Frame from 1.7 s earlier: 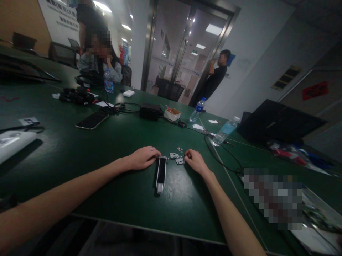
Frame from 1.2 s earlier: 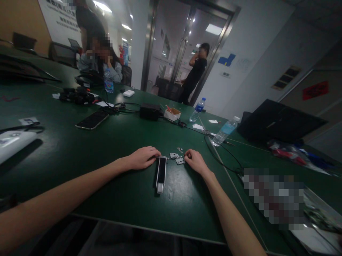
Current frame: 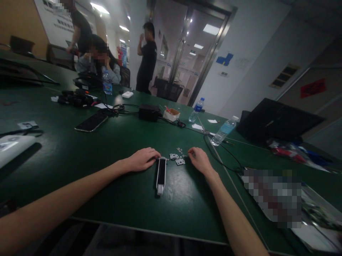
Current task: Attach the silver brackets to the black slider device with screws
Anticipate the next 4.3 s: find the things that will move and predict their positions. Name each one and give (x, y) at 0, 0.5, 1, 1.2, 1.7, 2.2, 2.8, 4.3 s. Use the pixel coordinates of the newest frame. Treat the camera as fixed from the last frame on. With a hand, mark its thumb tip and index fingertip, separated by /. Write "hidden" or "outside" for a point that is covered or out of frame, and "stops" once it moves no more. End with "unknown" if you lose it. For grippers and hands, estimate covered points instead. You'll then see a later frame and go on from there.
small silver fastener: (189, 154) (177, 155) (169, 160) (169, 160) (168, 161) hidden hidden hidden
right hand: (190, 154)/(188, 154) (179, 156)/(177, 156) (173, 160)/(169, 160) (173, 160)/(170, 159) (170, 162)/(169, 161) stops

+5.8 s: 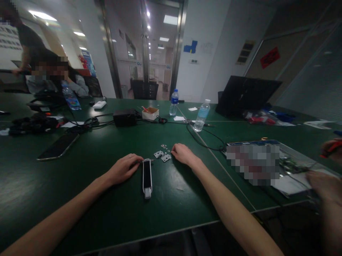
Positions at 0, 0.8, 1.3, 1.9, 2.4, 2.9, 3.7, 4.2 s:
right hand: (172, 152)/(173, 152) (173, 153)/(174, 154) (175, 154)/(176, 156) (174, 156)/(175, 158) (172, 158)/(174, 160) (168, 156)/(169, 156) (157, 162)/(157, 162) (156, 163)/(156, 163)

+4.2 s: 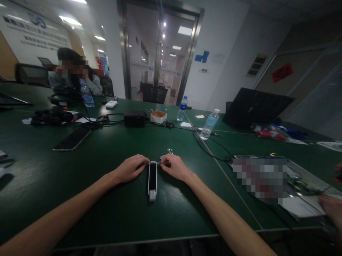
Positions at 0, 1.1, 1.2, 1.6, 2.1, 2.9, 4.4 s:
right hand: (162, 165)/(162, 166) (160, 166)/(160, 164) (160, 166)/(160, 164) (160, 166)/(159, 164) (160, 166)/(159, 163) (159, 166)/(158, 164) (176, 157)/(175, 157)

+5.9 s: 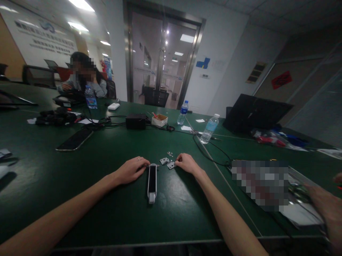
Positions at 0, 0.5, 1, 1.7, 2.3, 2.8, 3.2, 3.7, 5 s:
small silver fastener: hidden hidden (170, 157) (152, 167) hidden hidden hidden hidden hidden
right hand: (176, 162)/(177, 164) (176, 163)/(177, 163) (171, 160)/(170, 160) (153, 170)/(155, 171) (170, 156)/(171, 158) (177, 157)/(174, 155) (174, 158)/(172, 157) (174, 160)/(174, 161) (177, 162)/(178, 166)

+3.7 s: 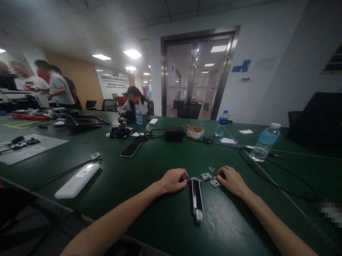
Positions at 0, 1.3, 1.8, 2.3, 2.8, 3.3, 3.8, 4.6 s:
right hand: (218, 175)/(218, 177) (223, 178)/(224, 183) (221, 175)/(218, 173) (209, 184)/(208, 186) (208, 183)/(205, 184) (196, 183)/(194, 183) (202, 179)/(202, 179) (206, 183)/(206, 186)

